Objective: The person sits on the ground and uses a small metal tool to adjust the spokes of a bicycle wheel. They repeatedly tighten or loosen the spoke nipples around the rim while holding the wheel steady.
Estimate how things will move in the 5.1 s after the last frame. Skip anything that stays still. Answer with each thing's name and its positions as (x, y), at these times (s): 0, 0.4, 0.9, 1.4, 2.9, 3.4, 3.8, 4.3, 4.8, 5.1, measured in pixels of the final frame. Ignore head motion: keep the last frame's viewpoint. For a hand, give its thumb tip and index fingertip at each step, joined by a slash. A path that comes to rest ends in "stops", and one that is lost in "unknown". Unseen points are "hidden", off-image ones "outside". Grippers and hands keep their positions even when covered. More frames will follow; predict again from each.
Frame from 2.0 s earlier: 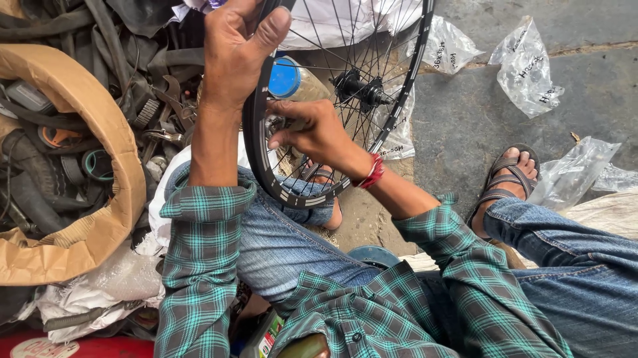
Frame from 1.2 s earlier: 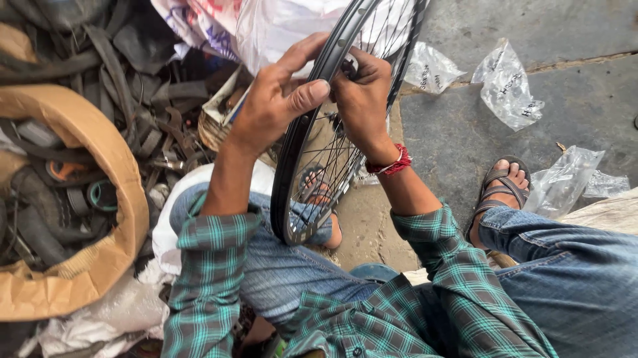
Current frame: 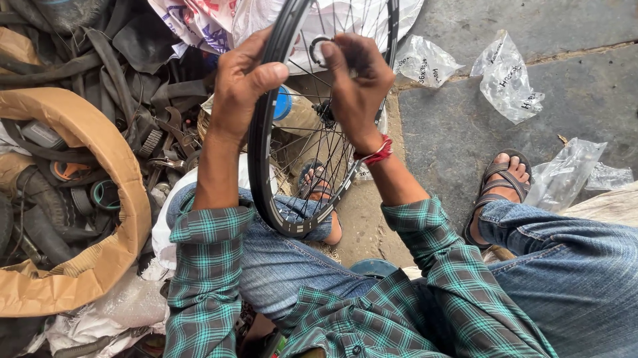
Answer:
small round metal spoke wrench: (321, 52) (298, 69) (292, 67) (290, 72) (301, 71) (302, 64) (290, 72) (295, 65) (302, 74) (303, 70)
right hand: (324, 49)/(330, 38) (306, 62)/(305, 64) (300, 80)/(296, 54) (294, 79)/(288, 54) (289, 78)/(287, 45) (291, 70)/(308, 59) (291, 77)/(304, 75) (288, 83)/(297, 84) (291, 59)/(304, 53) (301, 58)/(308, 54)

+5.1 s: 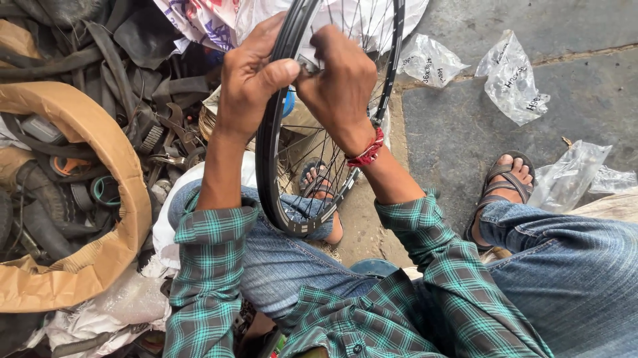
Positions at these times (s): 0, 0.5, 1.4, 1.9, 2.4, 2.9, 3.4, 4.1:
small round metal spoke wrench: (309, 66) (305, 67) (292, 59) (292, 65) (276, 89) (280, 87) (280, 83) (278, 89)
left hand: (291, 66)/(299, 20) (288, 71)/(296, 28) (270, 65)/(281, 26) (264, 64)/(272, 20) (266, 63)/(276, 24) (268, 65)/(278, 25) (270, 65)/(280, 23) (267, 67)/(275, 26)
right hand: (307, 54)/(314, 50) (285, 67)/(292, 58) (276, 75)/(294, 41) (302, 71)/(306, 63) (277, 107)/(281, 95) (284, 91)/(280, 81) (287, 90)/(281, 80) (282, 96)/(275, 87)

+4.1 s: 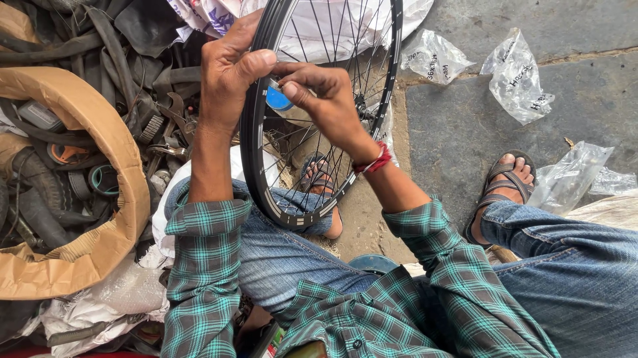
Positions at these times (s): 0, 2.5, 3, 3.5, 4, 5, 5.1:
black spoked bicycle wheel: (324, 99) hidden hidden (328, 84) (324, 105) (317, 104) (317, 104)
small round metal spoke wrench: (278, 84) hidden hidden hidden (292, 113) (287, 125) (289, 125)

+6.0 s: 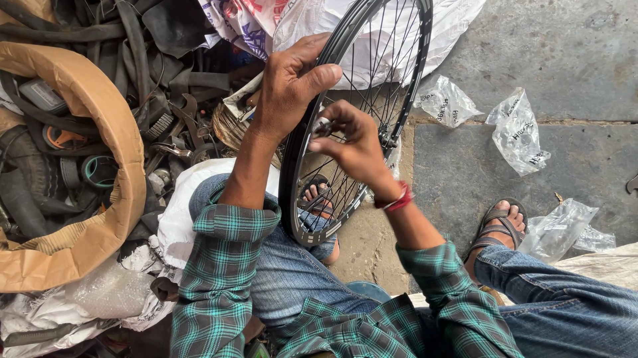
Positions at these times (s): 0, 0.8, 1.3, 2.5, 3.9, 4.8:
small round metal spoke wrench: (321, 127) (317, 130) (317, 128) (315, 126) (300, 143) (303, 143)
left hand: (337, 70)/(343, 42) (340, 71)/(344, 36) (335, 68)/(340, 36) (332, 68)/(337, 40) (318, 56)/(323, 30) (326, 60)/(328, 35)
right hand: (308, 141)/(316, 127) (324, 141)/(302, 124) (311, 129)/(325, 127) (321, 137)/(310, 129) (308, 149)/(301, 130) (314, 142)/(300, 139)

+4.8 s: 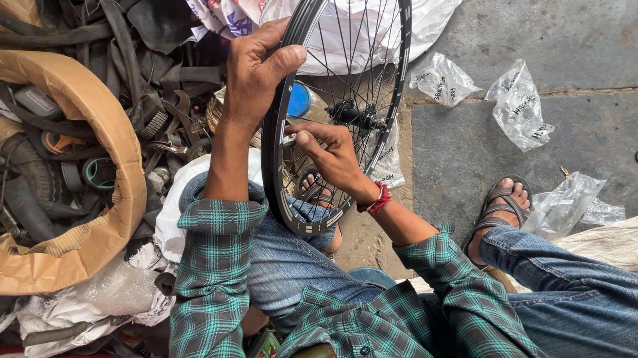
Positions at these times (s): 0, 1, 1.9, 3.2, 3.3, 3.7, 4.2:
left hand: (302, 51)/(304, 24) (305, 55)/(311, 20) (286, 42)/(283, 62) (308, 54)/(305, 55) (310, 56)/(306, 57) (309, 56)/(300, 64) (292, 41)/(289, 58)
right hand: (300, 136)/(287, 134) (280, 152)/(272, 121) (279, 148)/(286, 134) (286, 148)/(285, 130) (282, 153)/(278, 137) (289, 149)/(271, 128) (273, 144)/(282, 120)

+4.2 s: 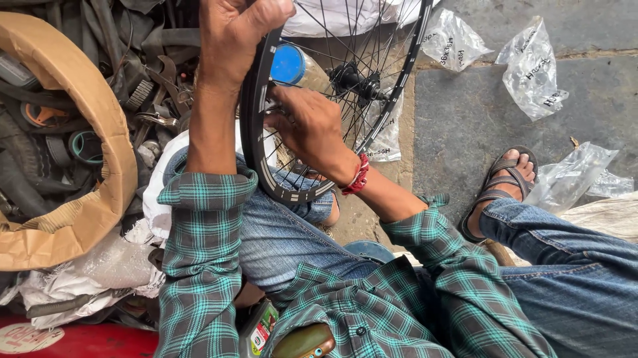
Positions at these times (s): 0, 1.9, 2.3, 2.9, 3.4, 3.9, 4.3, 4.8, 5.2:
small round metal spoke wrench: (273, 109) (282, 132) (289, 134) (290, 134) (283, 128) (291, 133) (286, 131) (283, 128) (292, 127)
right hand: (265, 120)/(274, 94) (287, 146)/(281, 106) (294, 139)/(285, 114) (284, 125)/(297, 128) (282, 146)/(293, 127) (288, 131)/(291, 122) (284, 145)/(281, 119) (285, 123)/(298, 128) (293, 118)/(309, 132)

